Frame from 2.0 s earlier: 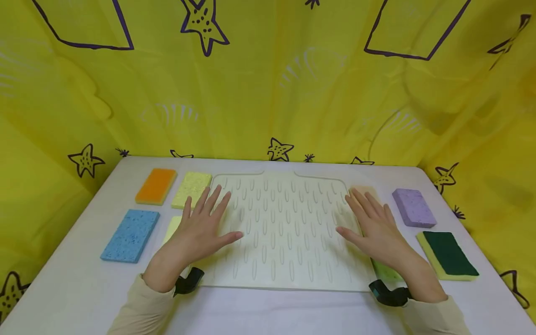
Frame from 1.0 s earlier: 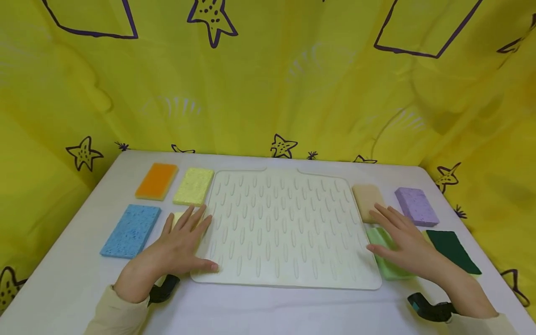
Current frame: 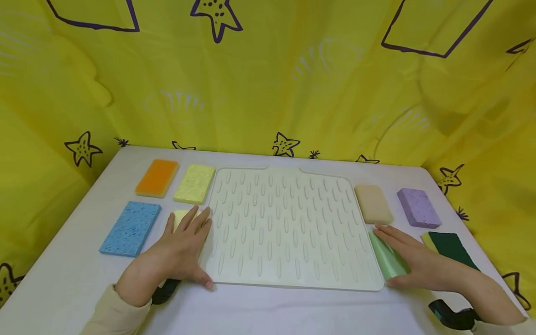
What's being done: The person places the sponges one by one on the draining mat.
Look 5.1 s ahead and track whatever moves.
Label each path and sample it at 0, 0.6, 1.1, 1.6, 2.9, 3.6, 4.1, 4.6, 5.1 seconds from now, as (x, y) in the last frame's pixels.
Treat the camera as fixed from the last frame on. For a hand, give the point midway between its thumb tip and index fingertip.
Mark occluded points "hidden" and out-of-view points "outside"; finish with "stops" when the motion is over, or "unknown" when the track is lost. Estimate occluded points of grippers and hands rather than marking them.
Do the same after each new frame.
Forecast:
light green sponge: (391, 255) (389, 255) (389, 253) (384, 247) (341, 239) (313, 236) (289, 237) (268, 243) (248, 248)
right hand: (383, 256) (385, 256) (386, 253) (379, 247) (333, 238) (306, 236) (283, 238) (260, 243) (239, 248)

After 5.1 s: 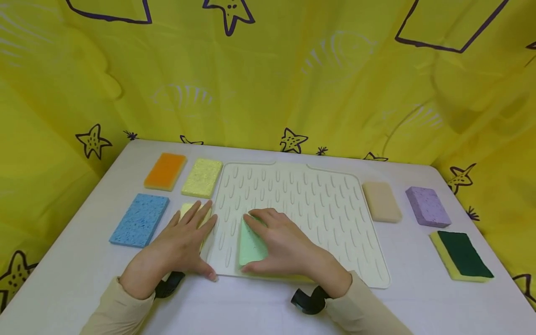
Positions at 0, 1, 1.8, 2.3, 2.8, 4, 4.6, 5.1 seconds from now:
light green sponge: (255, 243) (229, 242) stops
right hand: (247, 242) (222, 242) (221, 238) (252, 220) (291, 207) (372, 223) (408, 223) (424, 225)

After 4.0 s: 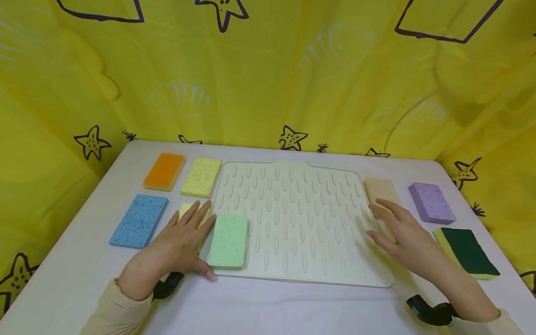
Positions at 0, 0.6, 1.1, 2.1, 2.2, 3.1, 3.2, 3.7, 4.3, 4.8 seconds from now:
dark green and yellow scouring sponge: (466, 253) (466, 253) (466, 253) (466, 253) (466, 253) (463, 253) (463, 253) (457, 248) (445, 241) (430, 236)
right hand: (373, 221) (410, 220) (427, 222) (445, 235) (448, 237) (457, 249) (456, 250) (452, 246) (439, 237) (423, 234)

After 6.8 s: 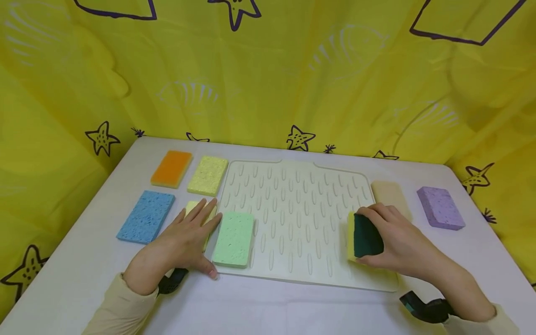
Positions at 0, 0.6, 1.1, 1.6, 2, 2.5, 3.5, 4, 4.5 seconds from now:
dark green and yellow scouring sponge: (368, 236) (351, 237) (336, 234) (328, 238) (317, 236) (303, 236) (286, 241) (283, 244) (276, 244)
right hand: (360, 237) (343, 237) (327, 233) (318, 237) (308, 235) (295, 234) (279, 242) (277, 244) (273, 247)

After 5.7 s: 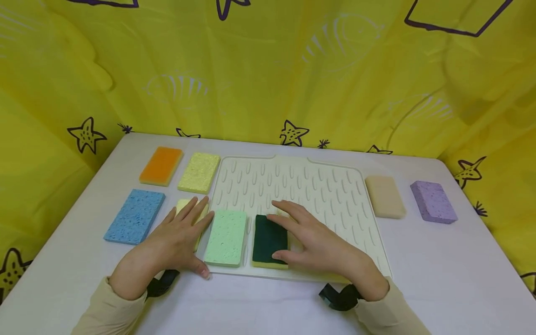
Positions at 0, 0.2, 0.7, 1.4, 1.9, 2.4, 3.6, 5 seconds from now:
right hand: (275, 238) (283, 229) (298, 221) (334, 209) (360, 207) (371, 203) (379, 197) (378, 194)

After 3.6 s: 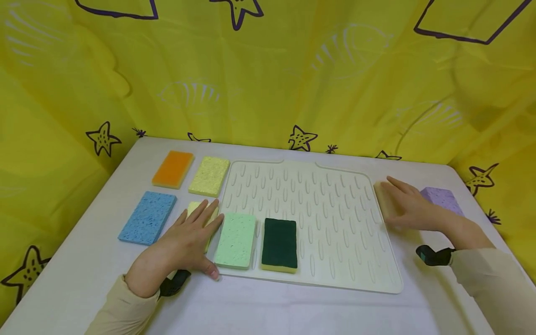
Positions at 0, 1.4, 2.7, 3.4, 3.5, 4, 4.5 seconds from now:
beige sponge: (394, 202) (392, 201) (393, 204) (393, 207) (391, 207) (385, 209) (377, 214)
right hand: (388, 202) (387, 199) (387, 203) (390, 205) (389, 205) (382, 208) (374, 214)

